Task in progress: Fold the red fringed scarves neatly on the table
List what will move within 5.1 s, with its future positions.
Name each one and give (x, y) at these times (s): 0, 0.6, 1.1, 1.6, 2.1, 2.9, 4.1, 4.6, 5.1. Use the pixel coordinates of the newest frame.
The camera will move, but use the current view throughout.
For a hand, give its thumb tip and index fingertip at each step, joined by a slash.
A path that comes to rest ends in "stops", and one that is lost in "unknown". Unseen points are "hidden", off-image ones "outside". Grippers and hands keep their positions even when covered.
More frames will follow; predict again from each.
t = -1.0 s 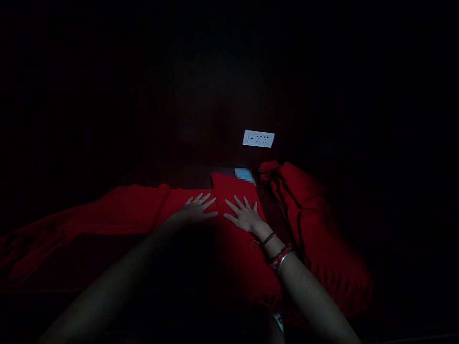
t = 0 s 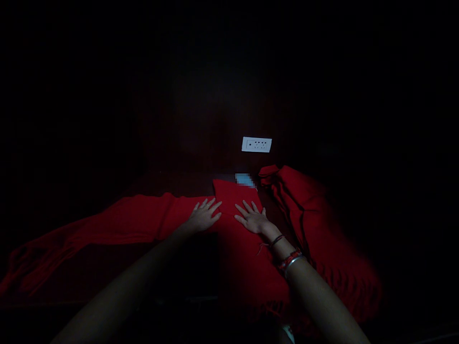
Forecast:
red fringed scarf: (224, 219) (224, 217) (223, 213) (223, 215) (222, 220) hidden (229, 230) (243, 239) (238, 224)
left hand: (219, 214)/(219, 203) (221, 212)/(205, 198) (222, 217)/(201, 201) (218, 218)/(204, 204) (213, 219)/(200, 202) (170, 238)/(166, 211) (176, 223)/(179, 209) (240, 226)/(242, 213) (229, 215)/(231, 204)

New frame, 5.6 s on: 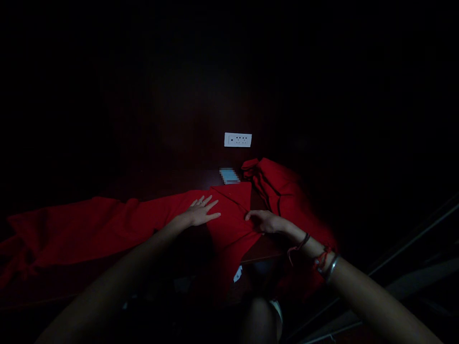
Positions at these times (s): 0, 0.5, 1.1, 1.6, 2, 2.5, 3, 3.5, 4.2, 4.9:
red fringed scarf: (224, 216) (223, 209) (224, 210) (227, 206) (226, 207) (229, 208) (225, 208) (225, 214) (228, 215) (230, 210)
left hand: (220, 215)/(217, 201) (219, 213)/(220, 199) (219, 214)/(222, 203) (225, 221)/(227, 206) (221, 216)/(224, 205) (221, 223)/(223, 204) unknown
right hand: (257, 229)/(245, 219) (246, 223)/(230, 221) (248, 241)/(238, 240) (242, 246)/(234, 239) (251, 231)/(246, 236) (245, 220)/(246, 204) (245, 205)/(246, 195) (250, 219)/(246, 195) (263, 231)/(254, 210) (249, 201)/(246, 200)

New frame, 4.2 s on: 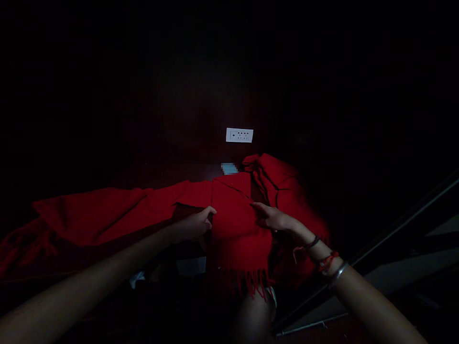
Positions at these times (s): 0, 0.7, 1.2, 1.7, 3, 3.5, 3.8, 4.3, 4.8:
red fringed scarf: (228, 206) (231, 202) (226, 201) hidden (208, 201) (208, 204) (205, 203) (198, 207) (204, 209)
left hand: (211, 223)/(216, 214) (225, 200)/(220, 189) (218, 191)/(211, 182) (209, 192)/(205, 186) (201, 191)/(202, 188) (203, 201)/(197, 189) (194, 195)/(198, 193) (186, 211)/(187, 199) (193, 209)/(191, 199)
right hand: (261, 222)/(253, 202) (249, 194)/(246, 194) (239, 190)/(239, 191) unknown

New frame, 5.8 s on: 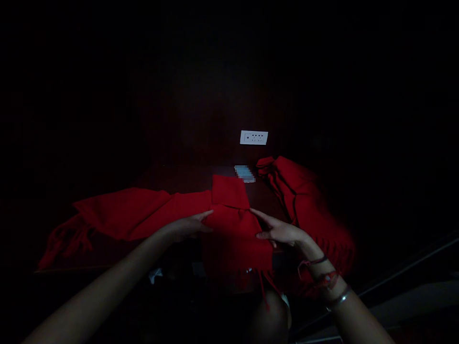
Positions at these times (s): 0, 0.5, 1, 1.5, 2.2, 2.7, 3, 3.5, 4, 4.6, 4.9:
red fringed scarf: (228, 218) (228, 211) (225, 200) (217, 194) (210, 194) stops
left hand: (213, 229)/(213, 210) (220, 203)/(218, 192) (221, 195)/(216, 187) (213, 187)/(215, 186) (210, 203)/(207, 192) (212, 207)/(204, 196) (203, 210)/(198, 197) (196, 212)/(193, 200) unknown
right hand: (256, 238)/(251, 210) (246, 209)/(242, 201) (239, 195)/(235, 187) (225, 196)/(231, 186) (220, 194)/(224, 186) (216, 201)/(217, 191) (220, 202)/(219, 192) (211, 206)/(211, 195) unknown

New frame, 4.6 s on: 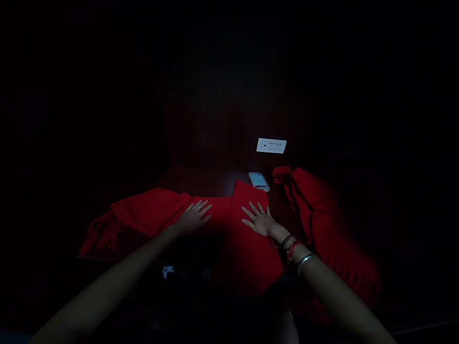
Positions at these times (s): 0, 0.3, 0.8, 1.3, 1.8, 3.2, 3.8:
red fringed scarf: (231, 214) (231, 214) (238, 205) (238, 208) (236, 213) (229, 212) (244, 222)
left hand: (210, 217)/(211, 206) (220, 206)/(219, 200) (233, 213)/(220, 198) (233, 217)/(224, 205) (227, 221)/(222, 204) (161, 197)/(156, 190) (220, 192)/(224, 181)

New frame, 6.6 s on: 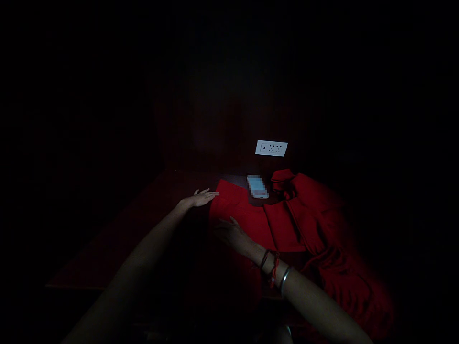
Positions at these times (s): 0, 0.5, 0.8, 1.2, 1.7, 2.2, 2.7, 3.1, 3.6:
red fringed scarf: (240, 226) (240, 226) (240, 226) (240, 226) (234, 234) (232, 228) (231, 229) (229, 246) (224, 258)
left hand: (215, 196)/(219, 195) (216, 197)/(219, 195) (214, 197)/(219, 193) (211, 216)/(215, 206) (214, 211)/(214, 197) (218, 221)/(220, 207) (217, 226)/(214, 209) (200, 240)/(204, 219) (205, 236)/(205, 230)
right hand: (218, 235)/(213, 235) (210, 236)/(205, 238) (211, 239)/(205, 232) (238, 223)/(237, 212) (266, 217)/(267, 216) (261, 197)/(259, 196) (243, 238)/(243, 221) (252, 238)/(243, 224) (230, 239)/(228, 223)

